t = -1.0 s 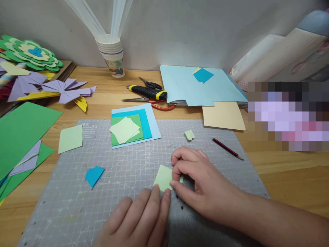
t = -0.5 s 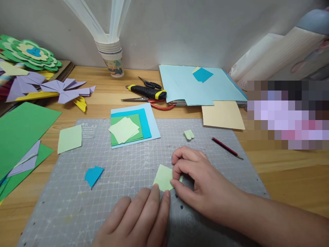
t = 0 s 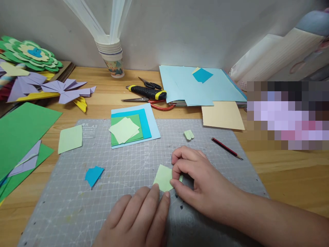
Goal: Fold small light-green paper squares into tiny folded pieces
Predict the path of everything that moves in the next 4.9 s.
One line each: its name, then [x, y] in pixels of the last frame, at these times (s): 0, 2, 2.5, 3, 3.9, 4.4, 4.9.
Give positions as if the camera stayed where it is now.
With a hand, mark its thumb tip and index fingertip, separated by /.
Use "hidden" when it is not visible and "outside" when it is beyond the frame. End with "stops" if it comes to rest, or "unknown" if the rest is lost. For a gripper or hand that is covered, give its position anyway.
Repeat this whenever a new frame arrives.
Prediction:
light-green folded paper: [166, 178] [168, 178] [168, 178] [168, 178] [166, 185] [166, 216] [162, 200]
right hand: [178, 179]/[177, 184] [185, 209]/[173, 191] [189, 203]/[178, 193] [186, 195]/[181, 199] [178, 192]/[178, 196] [174, 210]/outside [177, 197]/[177, 206]

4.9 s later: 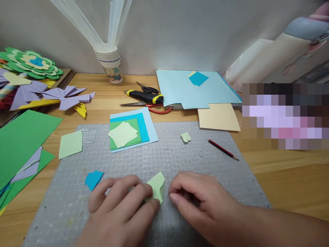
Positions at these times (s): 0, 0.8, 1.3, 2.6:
light-green folded paper: [160, 202] [156, 184] stops
right hand: [174, 199]/[174, 208] [175, 203]/[158, 200] [176, 210]/[159, 210] [173, 212]/[158, 207]

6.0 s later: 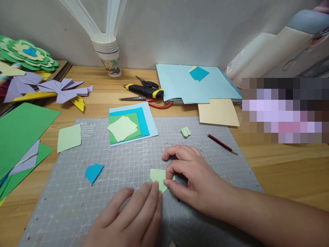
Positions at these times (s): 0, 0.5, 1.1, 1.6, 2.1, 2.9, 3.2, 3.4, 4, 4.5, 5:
light-green folded paper: [161, 180] [160, 180] [160, 178] [163, 178] [163, 178] [166, 181] [159, 183] [151, 179] stops
right hand: [170, 179]/[171, 183] [168, 179]/[171, 183] [169, 179]/[170, 182] [180, 206]/[168, 197] [185, 190]/[176, 189] [182, 196]/[179, 203] [177, 202]/[166, 200] [175, 206]/[156, 193] [176, 205]/[156, 193] [178, 206]/[156, 192] [177, 204]/[157, 194]

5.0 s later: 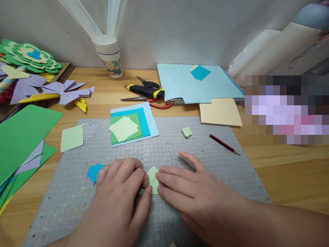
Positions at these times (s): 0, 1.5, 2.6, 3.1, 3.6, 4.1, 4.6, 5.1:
light-green folded paper: [152, 180] [151, 182] [150, 180] [151, 180] [152, 181] [152, 177] [159, 161] [159, 172]
right hand: [178, 204]/[157, 194] [171, 217]/[154, 196] [178, 212]/[161, 201] [183, 198]/[175, 180] [184, 197]/[177, 179] [186, 194]/[179, 185] [177, 185]/[168, 182] [175, 170]/[171, 177]

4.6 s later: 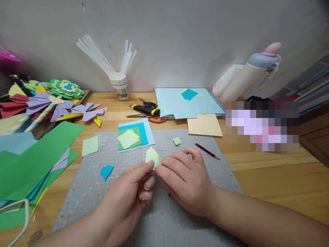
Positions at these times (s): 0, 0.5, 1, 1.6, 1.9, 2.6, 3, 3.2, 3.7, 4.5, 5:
light-green folded paper: [153, 158] [153, 168] [155, 177] [153, 175] [154, 173] [153, 174] [154, 174] [153, 174] [155, 175] [155, 175] [157, 174]
left hand: [155, 162]/[148, 171] [144, 177]/[150, 173] [152, 182]/[151, 187] [151, 177]/[149, 181] [150, 175]/[149, 181] [150, 175]/[148, 181] [150, 175]/[147, 180] [150, 176]/[149, 178] [146, 177]/[155, 177] [144, 179]/[151, 183] [145, 179]/[151, 181]
right hand: [164, 174]/[158, 173] [164, 167]/[162, 172] [164, 179]/[165, 185] [161, 174]/[160, 178] [161, 173]/[161, 176] [161, 173]/[162, 176] [161, 172]/[161, 176] [161, 172]/[161, 175] [161, 171]/[161, 175] [155, 191]/[151, 185] [160, 188]/[153, 181]

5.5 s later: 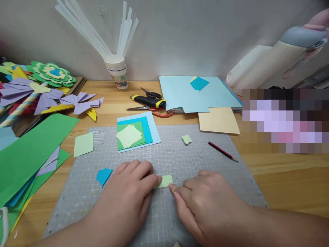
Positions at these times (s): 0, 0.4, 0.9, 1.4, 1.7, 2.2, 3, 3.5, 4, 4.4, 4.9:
light-green folded paper: [163, 181] [163, 183] [164, 192] [166, 198] [167, 201] [167, 205] [166, 201] [167, 199] [167, 200] [169, 201] [170, 203]
left hand: [149, 186]/[158, 190] [154, 189]/[157, 191] [160, 192]/[159, 202] [160, 192]/[161, 203] [160, 197]/[160, 206] [162, 195]/[159, 209] [158, 194]/[157, 207] [160, 195]/[160, 207] [161, 195]/[160, 208] [162, 198]/[161, 209] [163, 198]/[162, 208]
right hand: [180, 194]/[180, 203] [169, 190]/[172, 187] [175, 191]/[176, 197] [173, 199]/[175, 207] [173, 205]/[175, 211] [171, 205]/[172, 214] [168, 198]/[174, 205] [169, 196]/[175, 203] [168, 197]/[174, 203] [169, 198]/[176, 205] [173, 200]/[176, 206]

